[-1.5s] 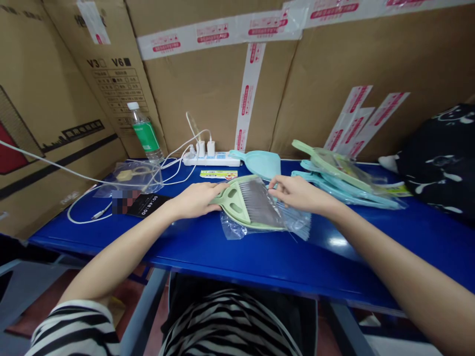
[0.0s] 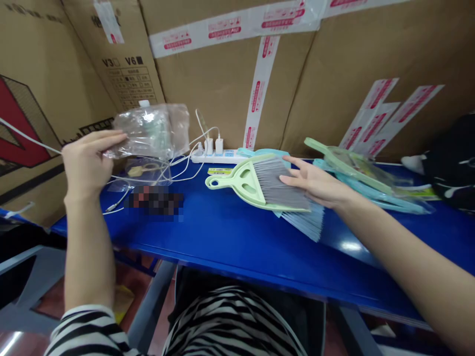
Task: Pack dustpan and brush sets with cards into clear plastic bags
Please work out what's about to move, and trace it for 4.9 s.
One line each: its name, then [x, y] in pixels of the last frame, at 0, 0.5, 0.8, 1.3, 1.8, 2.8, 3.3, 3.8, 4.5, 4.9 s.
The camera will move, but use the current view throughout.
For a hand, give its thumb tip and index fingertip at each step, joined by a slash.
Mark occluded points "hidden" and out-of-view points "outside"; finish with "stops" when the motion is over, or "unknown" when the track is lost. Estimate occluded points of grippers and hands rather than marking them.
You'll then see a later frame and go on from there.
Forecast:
green dustpan: [256, 190] [250, 202] [251, 201] [256, 186] [268, 152] [275, 159] stops
green brush with grey bristles: [261, 181] [253, 193] [256, 192] [270, 182] [297, 180] [304, 197] [300, 199] stops
clear plastic bag: [151, 132] [156, 169] [152, 166] stops
green dustpan: [350, 168] [350, 168] [350, 168] [350, 168] [350, 168] [350, 168] [344, 165] [313, 153] [251, 206] [248, 201]
green brush with grey bristles: [352, 162] [352, 162] [352, 162] [352, 162] [352, 162] [352, 162] [347, 160] [319, 146] [253, 197] [250, 193]
clear plastic bag: [364, 168] [364, 168] [364, 168] [364, 168] [364, 168] [364, 168] [372, 170] [341, 152] [251, 221] [260, 207]
yellow printed card: hidden hidden hidden hidden [373, 162] [373, 162] [358, 155] [339, 146] [259, 191] [261, 193]
left hand: [110, 146]/[133, 139] [158, 184]/[165, 171] [223, 207]/[221, 195] [233, 195]/[232, 183] [242, 153]/[243, 148] [245, 154]/[255, 148] [230, 195]/[242, 191] [226, 195]/[235, 178] [227, 210]/[237, 189] [222, 201]/[232, 180]
right hand: [274, 176]/[273, 155] [262, 187]/[262, 164] [265, 184]/[263, 163] [243, 208]/[254, 210] [273, 190]/[274, 196] [280, 182]/[287, 181] [325, 164]/[324, 166] [293, 169]/[290, 171] [253, 207]/[254, 209] [273, 188]/[268, 193]

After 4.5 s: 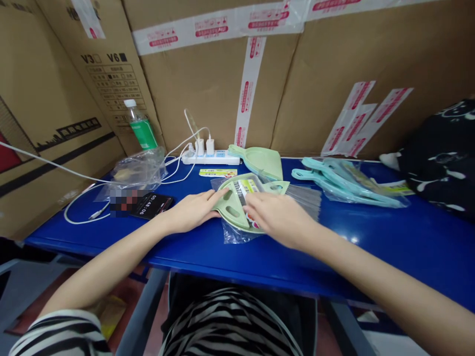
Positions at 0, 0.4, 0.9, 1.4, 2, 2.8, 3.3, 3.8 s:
green dustpan: [243, 208] [240, 202] [241, 202] [252, 225] [251, 226] [253, 197] [256, 185] [245, 203]
green brush with grey bristles: [245, 199] [242, 194] [242, 196] [250, 214] [249, 217] [251, 188] [258, 177] [246, 194]
clear plastic bag: [243, 222] [252, 208] [253, 208] [269, 225] [268, 226] [267, 200] [156, 137] [136, 171]
yellow printed card: [250, 193] [252, 195] [251, 199] [289, 161] [218, 174] stops
left hand: [219, 212]/[229, 190] [214, 203]/[223, 182] [215, 204]/[224, 183] [220, 218]/[232, 197] [218, 217]/[232, 205] [219, 206]/[236, 190] [112, 162]/[134, 151] [117, 171]/[126, 169]
right hand: [245, 208]/[246, 211] [264, 189]/[259, 193] [256, 193]/[253, 179] [290, 157]/[276, 152] [234, 163]/[229, 162] [262, 187]/[258, 180] [270, 178]/[265, 172] [258, 189]/[254, 181]

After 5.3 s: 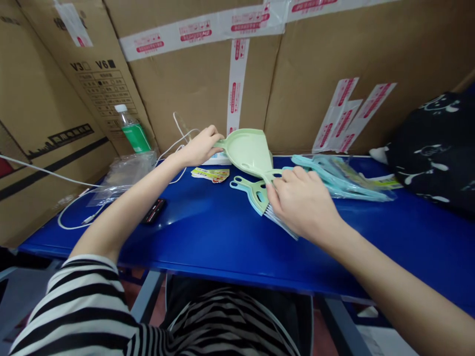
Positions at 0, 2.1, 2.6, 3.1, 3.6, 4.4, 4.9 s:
green brush with grey bristles: [278, 185] [291, 223] stops
blue dustpan: [331, 173] [321, 158] [252, 181] [246, 199] [244, 193] stops
blue brush: [334, 168] [322, 153] [250, 174] [245, 190] [242, 185] stops
clear plastic bag: [347, 173] [336, 155] [267, 178] [257, 206] [251, 201] [253, 202] [255, 200]
yellow printed card: [345, 170] hidden [258, 174] [253, 188] [251, 184] [253, 189] [252, 184]
left hand: [222, 150]/[224, 143] [211, 207]/[220, 204] [225, 210]/[226, 187] [223, 207]/[226, 190] [216, 201]/[219, 184] stops
right hand: [263, 184]/[268, 192] [307, 162]/[309, 166] [246, 203]/[241, 211] [260, 186]/[261, 193] [272, 188]/[270, 189] [258, 186]/[271, 190] [264, 175]/[257, 173]

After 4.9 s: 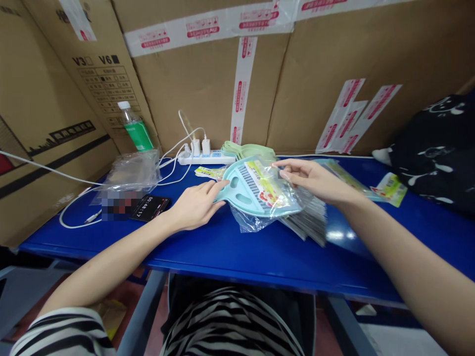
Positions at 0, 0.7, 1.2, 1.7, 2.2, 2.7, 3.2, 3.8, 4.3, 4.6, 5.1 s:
green brush with grey bristles: [308, 215] [308, 215] [308, 215] [308, 215] [292, 193] [297, 211] [309, 216] stops
blue dustpan: [254, 192] [275, 232] [267, 231] [244, 184] [223, 166] [230, 174] [250, 193] [246, 194] [255, 180] [253, 182] [249, 187]
blue brush: [252, 184] [273, 221] [266, 220] [243, 177] [222, 160] [229, 169] [250, 186] [246, 186] [255, 173] [253, 176] [249, 180]
clear plastic bag: [263, 200] [296, 234] [289, 235] [258, 190] [230, 171] [237, 180] [252, 204] [247, 202] [208, 182] [130, 155] [131, 173]
yellow printed card: [265, 183] [253, 154] [211, 172] stops
blue brush: hidden hidden hidden hidden [263, 201] [277, 208] hidden hidden [278, 210] [278, 210] hidden
left hand: [223, 200]/[226, 184] [234, 224]/[242, 205] [233, 226]/[241, 207] [208, 188]/[215, 180] [195, 173]/[198, 168] [202, 180]/[203, 175] [214, 194]/[217, 189] [213, 196]/[216, 188] [180, 168]/[197, 171] [94, 144]/[105, 150] [71, 126]/[90, 127]
right hand: [273, 174]/[264, 173] [255, 154]/[249, 145] [216, 168]/[214, 164] [281, 154]/[275, 152] [254, 204]/[249, 181] [270, 196]/[266, 190] [267, 177]/[255, 173] [261, 184]/[251, 174] [270, 175]/[264, 168] [269, 175]/[264, 168] [263, 181]/[256, 168]

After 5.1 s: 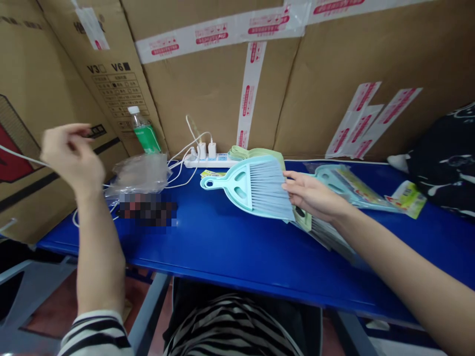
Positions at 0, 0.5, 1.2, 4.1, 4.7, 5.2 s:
green brush with grey bristles: [315, 225] [315, 225] [315, 225] [313, 214] [308, 213] [308, 213]
blue dustpan: [256, 193] [256, 200] [250, 196] [272, 161] stops
blue brush: [256, 186] [255, 185] [257, 180] [352, 219] [349, 224] [349, 224]
blue dustpan and brush set: [350, 187] [350, 187] [350, 187] hidden [342, 179] [323, 148]
clear plastic bag: [364, 191] [364, 191] [364, 191] hidden [357, 182] [331, 157]
yellow printed card: [362, 187] [362, 187] [362, 187] hidden [354, 176] [334, 146]
left hand: [86, 134]/[103, 133] [220, 195]/[218, 187] [221, 199]/[226, 185] [300, 222]/[326, 213] [314, 173]/[319, 170] [288, 150]/[301, 138]
right hand: [270, 188]/[263, 174] [273, 178]/[260, 173] [243, 225]/[248, 212] unknown

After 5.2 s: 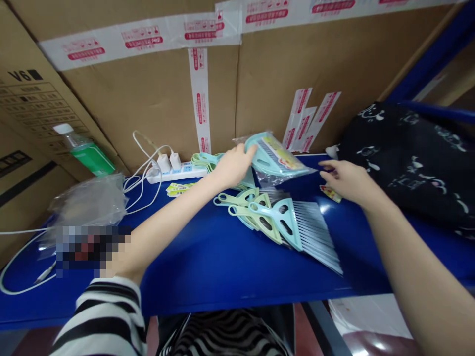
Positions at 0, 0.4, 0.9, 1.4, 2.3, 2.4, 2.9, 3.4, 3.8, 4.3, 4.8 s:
green brush with grey bristles: [267, 219] [267, 219] [267, 219] [267, 219] [267, 225] [264, 228] hidden hidden hidden hidden [256, 222]
blue brush: [298, 224] [298, 224] [298, 224] [298, 224] [279, 204] [279, 207] [280, 220] stops
blue dustpan and brush set: [273, 156] [238, 178] [216, 234] [220, 246] [201, 219] [202, 217] [198, 217] [198, 229] [198, 234] [204, 236] [166, 263]
clear plastic bag: [281, 164] [250, 187] [223, 246] [223, 261] [205, 230] [206, 229] [204, 228] [205, 240] [205, 244] [212, 245] [177, 272]
yellow printed card: [282, 153] [250, 172] [231, 230] [234, 246] [214, 215] [214, 214] [210, 214] [209, 226] [210, 230] [220, 232] [204, 181]
yellow printed card: [331, 192] [302, 185] [246, 171] [170, 204] stops
left hand: [244, 163]/[254, 149] [207, 192]/[215, 174] [185, 236]/[202, 224] [189, 246]/[205, 235] [171, 227]/[186, 215] [171, 226]/[185, 214] [171, 225]/[183, 214] [162, 237]/[178, 224] [166, 242]/[182, 228] [167, 243]/[183, 230] [129, 276]/[149, 258]

